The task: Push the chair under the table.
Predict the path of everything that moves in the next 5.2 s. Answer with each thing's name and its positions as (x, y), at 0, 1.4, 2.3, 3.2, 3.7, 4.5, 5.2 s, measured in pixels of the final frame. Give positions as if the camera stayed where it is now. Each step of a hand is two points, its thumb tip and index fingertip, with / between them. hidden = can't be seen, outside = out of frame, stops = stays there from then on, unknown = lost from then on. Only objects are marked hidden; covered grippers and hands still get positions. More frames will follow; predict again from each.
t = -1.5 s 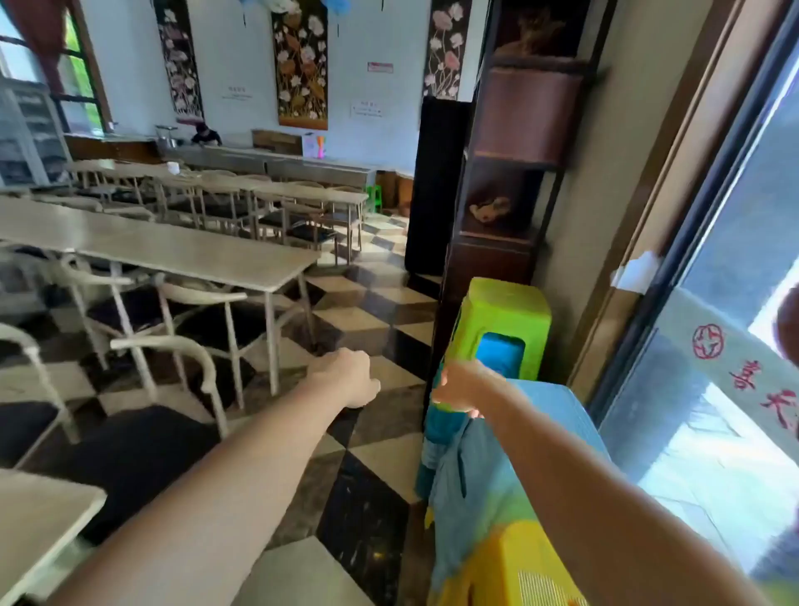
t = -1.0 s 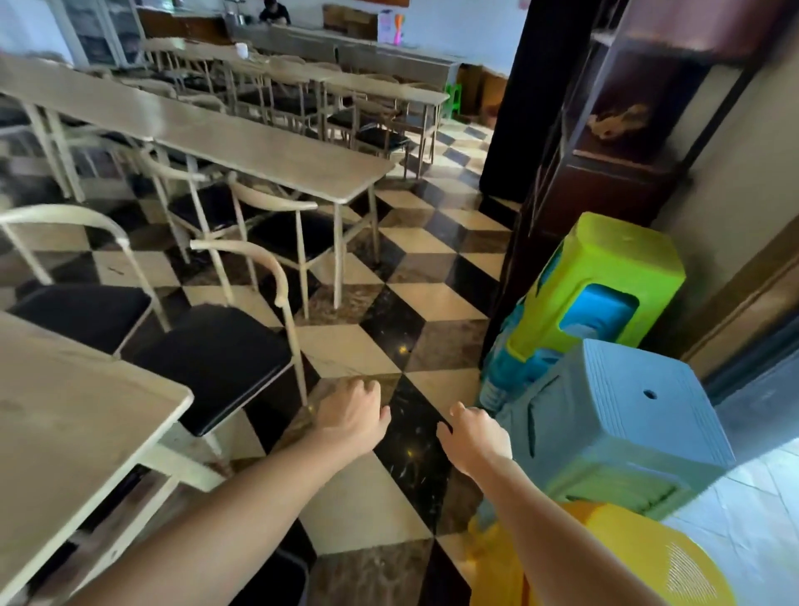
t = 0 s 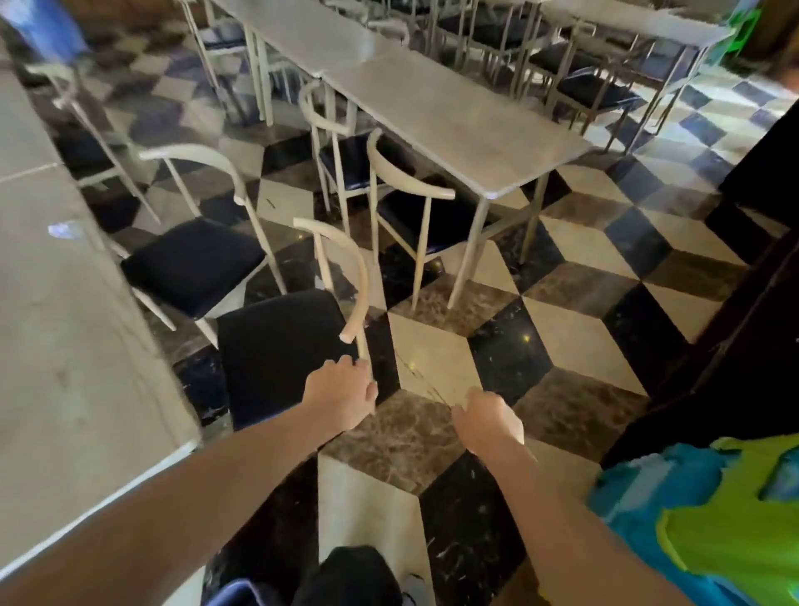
wooden chair with black seat: (285, 350) (285, 350) (296, 353) (292, 356) (274, 361) (240, 367) (229, 366)
left hand: (375, 376)/(359, 367) (303, 250)/(292, 263) (370, 269)/(358, 285) (362, 279)/(356, 300) (341, 286)/(334, 303) (301, 295)/(292, 317) (284, 299)/(278, 322)
right hand: (459, 402)/(465, 401) (345, 242)/(348, 242) (361, 246)/(347, 246) (356, 260)/(344, 252) (335, 265)/(324, 258) (299, 276)/(286, 268) (281, 278)/(269, 268)

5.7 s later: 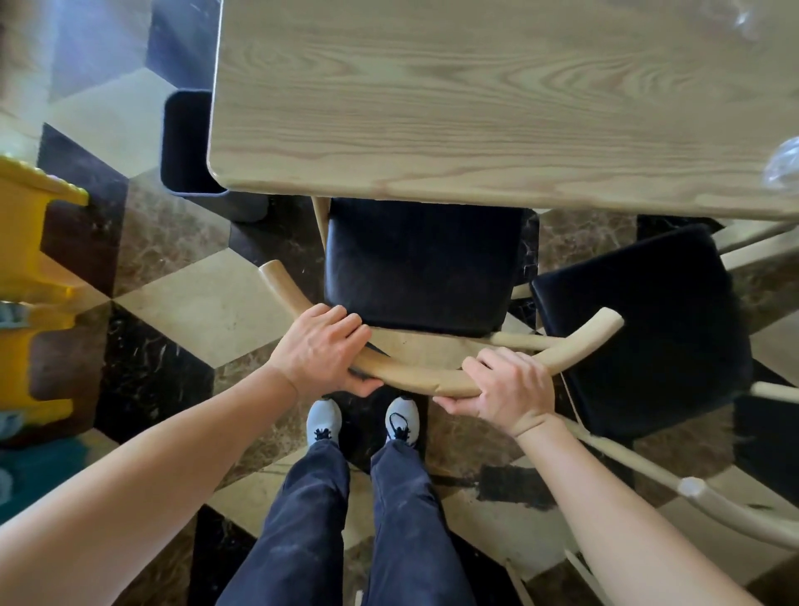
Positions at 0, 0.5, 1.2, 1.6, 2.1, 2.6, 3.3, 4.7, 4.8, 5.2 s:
wooden chair with black seat: (422, 265) (421, 256) (422, 256) (416, 252) (431, 244) stops
left hand: (382, 373)/(352, 338) (395, 340)/(361, 310) (396, 341)/(364, 310) (393, 345)/(365, 315) (426, 453)/(413, 427) (704, 584)/(668, 549) outside outside/(752, 518) (782, 549)/(744, 511) (786, 544)/(760, 507)
right hand: (437, 390)/(479, 378) (447, 355)/(490, 344) (450, 356)/(491, 340) (459, 356)/(486, 337) (563, 556)/(571, 548) outside outside outside outside outside

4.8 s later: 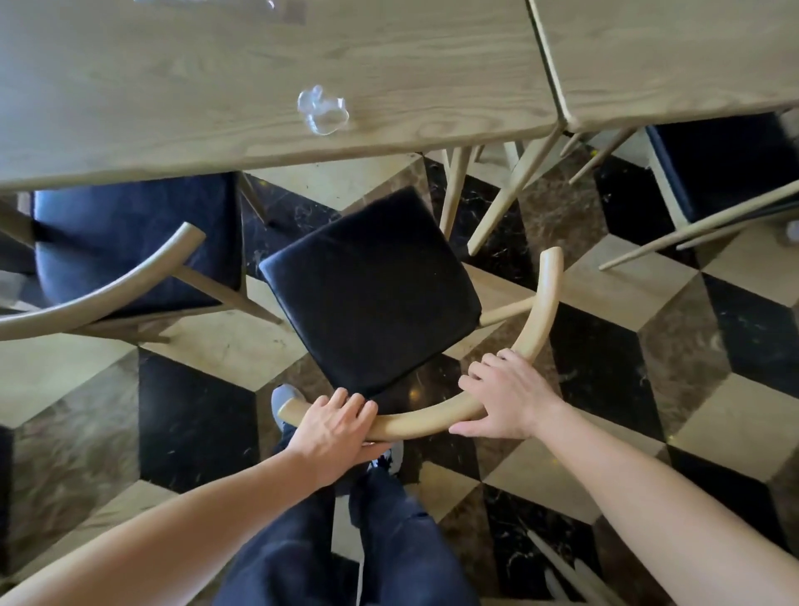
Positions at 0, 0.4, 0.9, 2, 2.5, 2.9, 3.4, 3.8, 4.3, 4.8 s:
wooden chair with black seat: (372, 291) (370, 290) (362, 272) (359, 239) (364, 241) (364, 238) (364, 234) (363, 233) (369, 228) (371, 221)
left hand: (386, 446)/(360, 420) (383, 439)/(366, 411) (341, 404)/(332, 376) (320, 325)/(302, 298) (325, 315)/(304, 295) (325, 297)/(305, 283) (327, 294)/(311, 276) (327, 294)/(308, 276) (338, 285)/(322, 271) (341, 277)/(324, 257)
right hand: (450, 421)/(470, 390) (457, 416)/(470, 382) (415, 388)/(440, 366) (377, 316)/(406, 302) (384, 309)/(408, 293) (382, 292)/(408, 278) (384, 287)/(407, 273) (383, 288)/(406, 271) (393, 279)/(419, 266) (396, 267)/(418, 253)

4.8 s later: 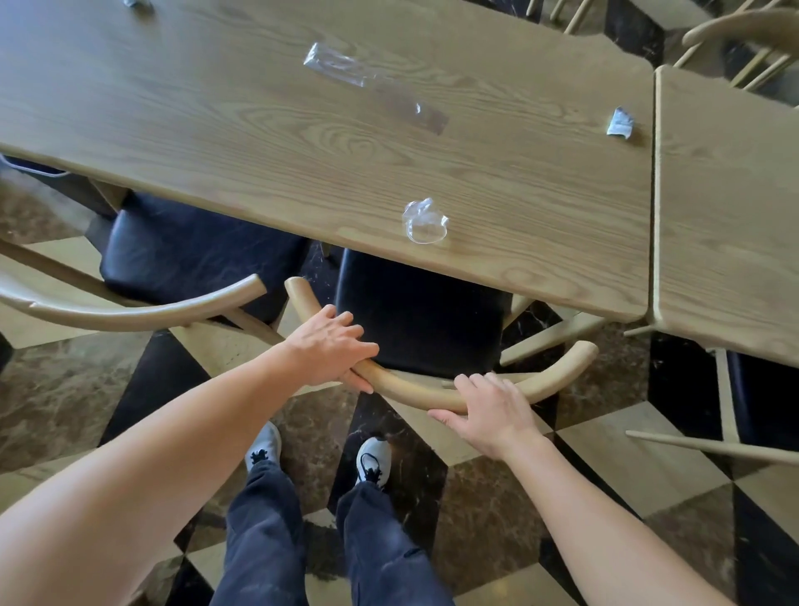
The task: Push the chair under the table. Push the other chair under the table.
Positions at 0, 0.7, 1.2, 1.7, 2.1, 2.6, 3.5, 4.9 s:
wooden chair with black seat: (200, 252) (200, 252) (188, 255) (179, 251) (185, 253) (248, 259) stops
left hand: (374, 389)/(366, 355) (354, 372)/(342, 334) (126, 324)/(121, 278) (76, 322)/(81, 299) (89, 322)/(93, 297) (59, 317)/(58, 317) outside outside
right hand: (431, 404)/(457, 391) (413, 398)/(437, 384) (185, 350)/(189, 294) (139, 332)/(145, 306) (147, 319)/(158, 301) (224, 305)/(225, 297) outside outside

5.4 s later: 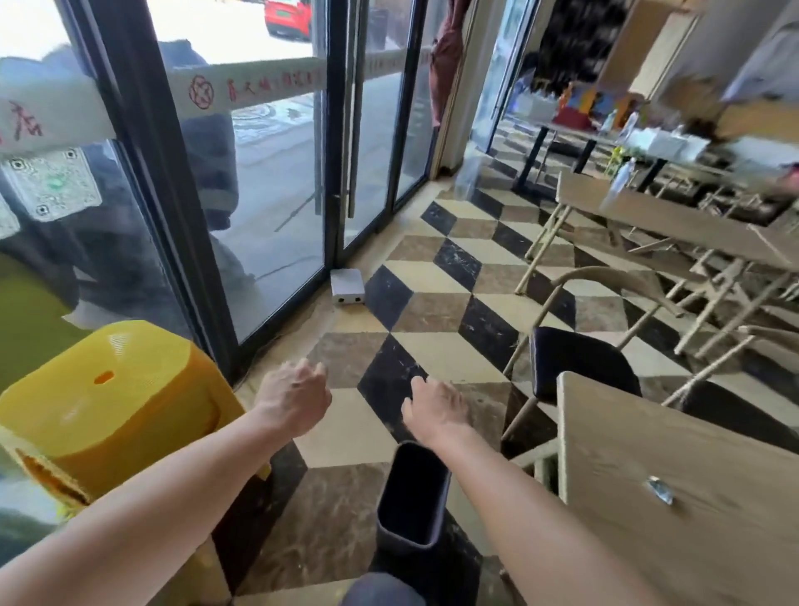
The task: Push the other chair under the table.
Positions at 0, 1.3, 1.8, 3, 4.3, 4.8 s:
left hand: (329, 380)/(320, 370) (447, 214)/(448, 214) (512, 206)/(513, 207) (622, 232)/(626, 238) (622, 275)/(634, 287) (628, 288)/(642, 302)
right hand: (409, 394)/(416, 393) (478, 226)/(482, 230) (527, 228)/(533, 234) (595, 246)/(598, 256) (604, 268)/(588, 278) (608, 281)/(592, 288)

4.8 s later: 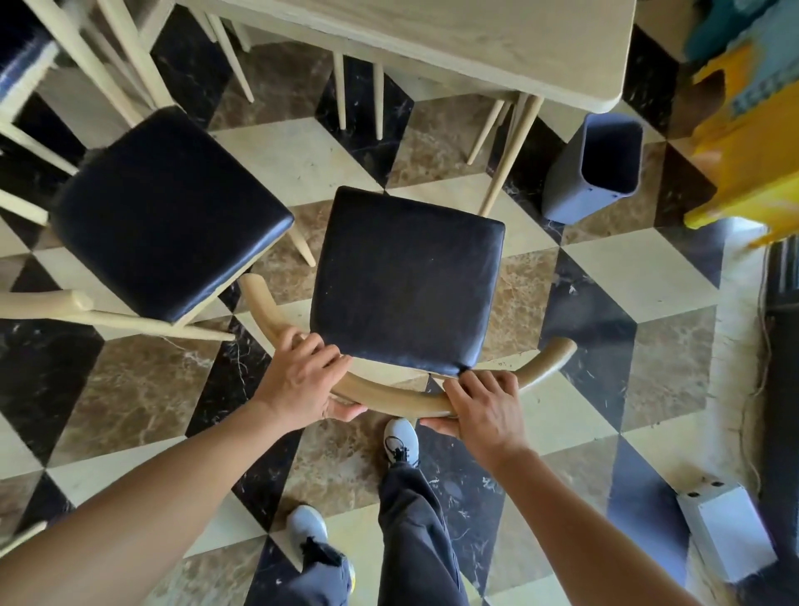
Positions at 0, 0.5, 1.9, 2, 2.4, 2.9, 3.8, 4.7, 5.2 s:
wooden chair with black seat: (408, 282) (417, 247) (398, 164) (398, 158) (405, 138) (423, 119) (427, 95) (422, 77) (377, 69)
left hand: (364, 397)/(331, 361) (382, 340)/(349, 312) (338, 233)/(311, 215) (342, 226)/(314, 210) (358, 195)/(331, 184) (382, 162)/(360, 145) (385, 139)/(361, 129) (387, 136)/(366, 120) (168, 128)/(163, 129)
right hand: (422, 409)/(457, 392) (440, 347)/(472, 333) (391, 259)/(421, 244) (395, 248)/(419, 232) (413, 210)/(439, 214) (437, 180)/(463, 178) (438, 152)/(465, 155) (442, 157)/(462, 156) (339, 152)/(355, 137)

